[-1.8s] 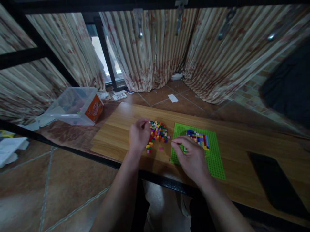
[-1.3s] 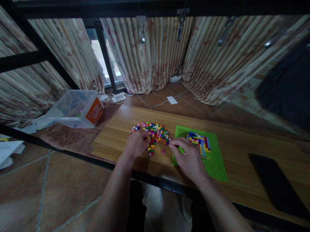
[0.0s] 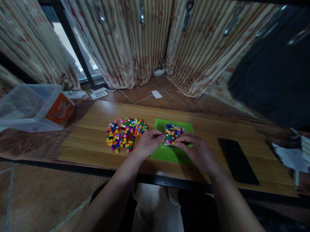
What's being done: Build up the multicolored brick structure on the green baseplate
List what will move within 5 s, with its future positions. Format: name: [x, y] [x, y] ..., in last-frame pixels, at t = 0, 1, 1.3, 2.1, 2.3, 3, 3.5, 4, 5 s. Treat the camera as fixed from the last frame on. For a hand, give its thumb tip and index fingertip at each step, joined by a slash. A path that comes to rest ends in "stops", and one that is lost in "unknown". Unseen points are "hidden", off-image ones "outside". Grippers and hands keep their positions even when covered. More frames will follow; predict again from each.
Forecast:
green baseplate with multicolored brick structure: [173, 140] [174, 140] [174, 140] [178, 144] [177, 145] [180, 146] [168, 139] [160, 138] [169, 138]
left hand: [166, 137]/[166, 141] [172, 140]/[167, 136] [171, 140]/[167, 135] [170, 131]/[168, 136] [171, 132]/[169, 135] [177, 134]/[173, 137] [163, 126]/[162, 131] [158, 128]/[155, 128] [137, 117]/[140, 119]
right hand: [175, 143]/[175, 144] [173, 141]/[175, 146] [173, 141]/[176, 145] [190, 129]/[187, 137] [189, 129]/[187, 137] [188, 134]/[189, 141] [175, 131]/[176, 135] [168, 131]/[169, 136] [137, 148]/[135, 149]

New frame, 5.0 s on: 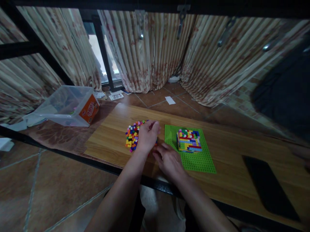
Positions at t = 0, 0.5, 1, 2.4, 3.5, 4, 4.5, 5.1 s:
left hand: [159, 122]/[161, 125] [167, 130]/[169, 131] [183, 144]/[181, 137] [183, 144]/[181, 138] [183, 145]/[183, 140] [181, 144]/[182, 139] [154, 137]/[159, 137] [155, 140]/[157, 140]
right hand: [155, 153]/[152, 153] [164, 149]/[160, 150] [203, 139]/[200, 138] [199, 138]/[197, 138] [198, 136]/[197, 136] [202, 135]/[195, 141] unknown

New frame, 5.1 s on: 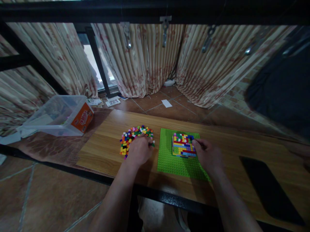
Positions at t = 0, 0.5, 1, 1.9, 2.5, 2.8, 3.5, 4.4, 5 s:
small white brick: hidden [155, 141] [156, 141] [193, 142] hidden hidden hidden hidden hidden
left hand: [150, 146]/[153, 146] [152, 144]/[155, 145] [154, 141]/[155, 143] [191, 143]/[193, 144] [190, 142]/[191, 144] [190, 142]/[192, 144] [191, 142]/[192, 144] [134, 121]/[135, 123] [132, 122]/[132, 124]
right hand: [194, 141]/[192, 142] [194, 141]/[192, 142] [195, 142]/[192, 142] [197, 140]/[191, 143] [195, 141]/[191, 140] [194, 141]/[191, 140] [194, 141]/[190, 142] [152, 160]/[146, 160] [142, 161]/[140, 158]

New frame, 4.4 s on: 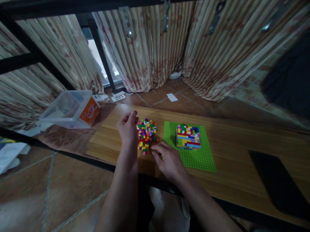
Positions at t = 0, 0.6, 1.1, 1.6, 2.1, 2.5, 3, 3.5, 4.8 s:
small red brick: hidden hidden hidden hidden [178, 136] [181, 136] [197, 130] [192, 133] hidden
left hand: [137, 113]/[138, 115] [134, 114]/[135, 117] [146, 116]/[146, 119] [175, 129]/[171, 139] [180, 135]/[178, 140] [185, 136]/[180, 141] [184, 132]/[181, 138] [182, 132]/[182, 137] [177, 134]/[180, 131]
right hand: [154, 151]/[149, 151] [145, 152]/[144, 150] [149, 152]/[144, 151] [172, 137]/[172, 129] [177, 138]/[178, 127] [179, 139]/[180, 127] [197, 132]/[192, 131] [194, 135]/[192, 135] [198, 130]/[198, 128]

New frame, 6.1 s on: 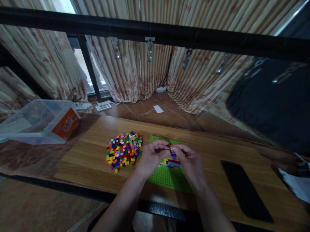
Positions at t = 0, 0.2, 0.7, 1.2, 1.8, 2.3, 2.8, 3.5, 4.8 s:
left hand: [171, 152]/[169, 146] [165, 152]/[166, 149] [170, 160]/[174, 159] [176, 165]/[181, 164] [174, 167]/[180, 163] [172, 159]/[175, 153] [169, 154]/[171, 146] [165, 157]/[170, 157] [171, 165]/[176, 165]
right hand: [175, 148]/[171, 150] [178, 148]/[175, 150] [174, 151]/[173, 154] [180, 148]/[178, 149] [176, 150]/[176, 151] [177, 149]/[175, 150] [169, 154]/[165, 152] [173, 152]/[171, 153] [174, 150]/[175, 147]

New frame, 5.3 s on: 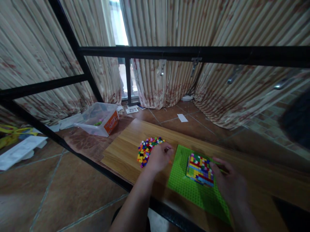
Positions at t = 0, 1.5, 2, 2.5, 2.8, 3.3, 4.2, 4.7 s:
small yellow brick: hidden [196, 162] [205, 164] hidden hidden hidden hidden hidden
left hand: [173, 152]/[175, 154] [200, 162]/[197, 164] [196, 164]/[197, 165] [201, 172]/[202, 168] [203, 174]/[202, 168] [204, 175]/[203, 167] [200, 172]/[200, 164] [199, 164]/[196, 157]
right hand: [211, 163]/[211, 160] [200, 164]/[194, 160] [208, 164]/[205, 163] [203, 165]/[199, 163] [206, 164]/[204, 160] [206, 163]/[202, 158] [204, 162]/[201, 158] [196, 166]/[192, 162]

